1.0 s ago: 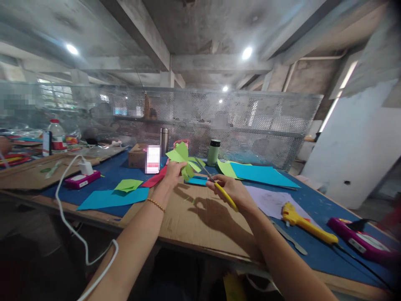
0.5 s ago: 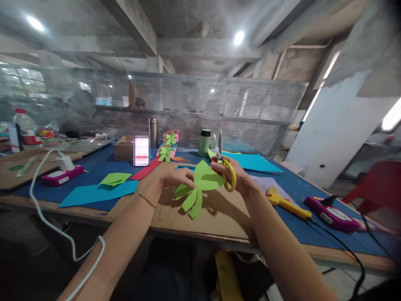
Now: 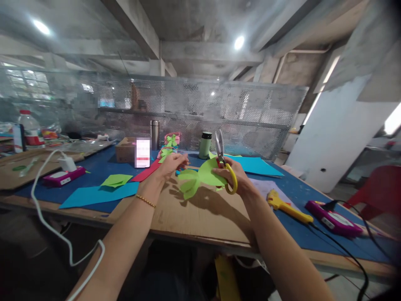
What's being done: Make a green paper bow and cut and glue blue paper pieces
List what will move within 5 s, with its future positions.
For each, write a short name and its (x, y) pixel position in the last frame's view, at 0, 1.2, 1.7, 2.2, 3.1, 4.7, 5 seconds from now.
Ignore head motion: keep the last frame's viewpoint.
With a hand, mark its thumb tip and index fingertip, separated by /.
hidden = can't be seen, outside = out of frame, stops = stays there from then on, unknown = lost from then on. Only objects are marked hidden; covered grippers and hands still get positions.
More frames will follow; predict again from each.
green paper bow cutout: (200, 178) (174, 148) (176, 149) (178, 151) (179, 153) (182, 156) (183, 159)
yellow-handled scissors: (226, 167) (215, 169) (208, 177) (210, 177) (210, 176) (217, 177) (217, 177)
left hand: (190, 154)/(188, 163) (179, 149)/(176, 154) unknown
right hand: (211, 171)/(214, 162) (202, 163)/(208, 167) (193, 175)/(202, 179) (196, 175)/(203, 178) (195, 173)/(203, 178) (205, 179)/(208, 180) (206, 182)/(207, 181)

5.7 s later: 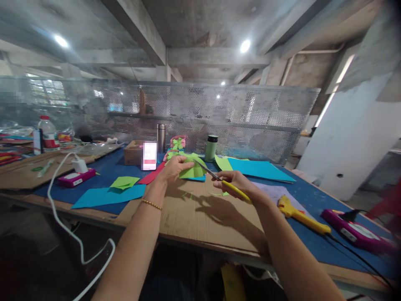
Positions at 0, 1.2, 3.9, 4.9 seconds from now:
green paper bow cutout: hidden (190, 164) (177, 150) (183, 153)
right hand: (212, 185)/(213, 185) (213, 185)/(214, 185) (210, 171)/(214, 174) (202, 178)/(208, 185)

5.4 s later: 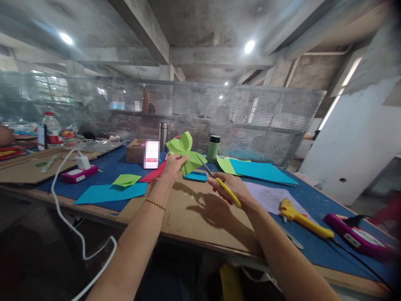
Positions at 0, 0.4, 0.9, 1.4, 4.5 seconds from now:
right hand: (203, 179)/(212, 186) (204, 177)/(209, 183) (207, 181)/(211, 184) (210, 183)/(212, 183) (211, 185)/(211, 186)

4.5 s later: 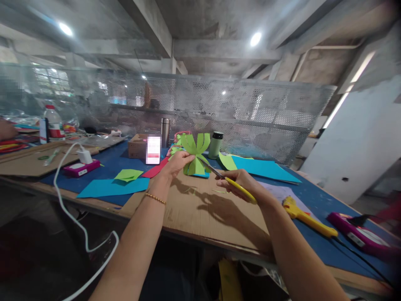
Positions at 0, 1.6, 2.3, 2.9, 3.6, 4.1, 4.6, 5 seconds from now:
green paper bow cutout: hidden (185, 145) (189, 147) (189, 147) (191, 148) stops
yellow-handled scissors: (227, 180) (224, 179) (222, 179) (222, 180) (219, 179) stops
right hand: (214, 182)/(214, 182) (214, 176)/(214, 183) (209, 176)/(216, 185) (209, 176)/(217, 183) (206, 175)/(215, 184) stops

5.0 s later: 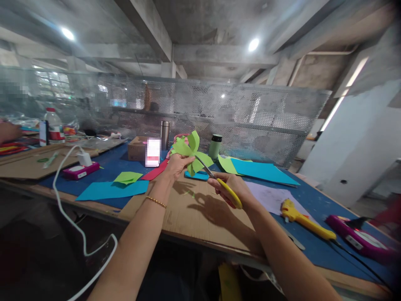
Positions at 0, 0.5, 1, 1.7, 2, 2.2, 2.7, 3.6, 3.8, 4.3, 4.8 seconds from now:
green paper bow cutout: (192, 153) (192, 154) (189, 153) (182, 150) (186, 151) (187, 151) (187, 151) (189, 153) stops
left hand: (200, 158)/(195, 153) (198, 157)/(194, 152) (195, 155)/(189, 150) (187, 150)/(181, 148) (191, 152)/(184, 149) (192, 153)/(185, 149) (192, 154)/(186, 150) (195, 155)/(189, 151) stops

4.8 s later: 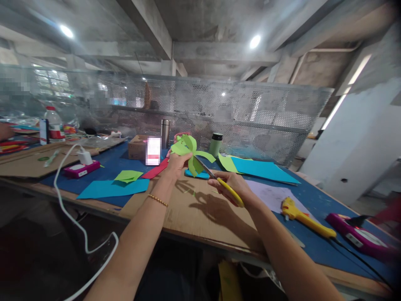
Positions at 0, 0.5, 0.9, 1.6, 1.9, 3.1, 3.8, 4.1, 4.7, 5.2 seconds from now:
left hand: (196, 153)/(191, 150) (196, 153)/(192, 150) (196, 153)/(191, 150) (192, 153)/(188, 150) (193, 155)/(190, 152) (198, 159)/(194, 151) (193, 155)/(188, 151) (196, 158)/(192, 153) (194, 161)/(191, 157) (195, 161)/(191, 157)
right hand: (205, 179)/(215, 187) (204, 179)/(214, 186) (205, 179)/(214, 186) (209, 178)/(219, 186) (207, 180)/(213, 184) (212, 181)/(213, 173) (211, 183)/(212, 177) stops

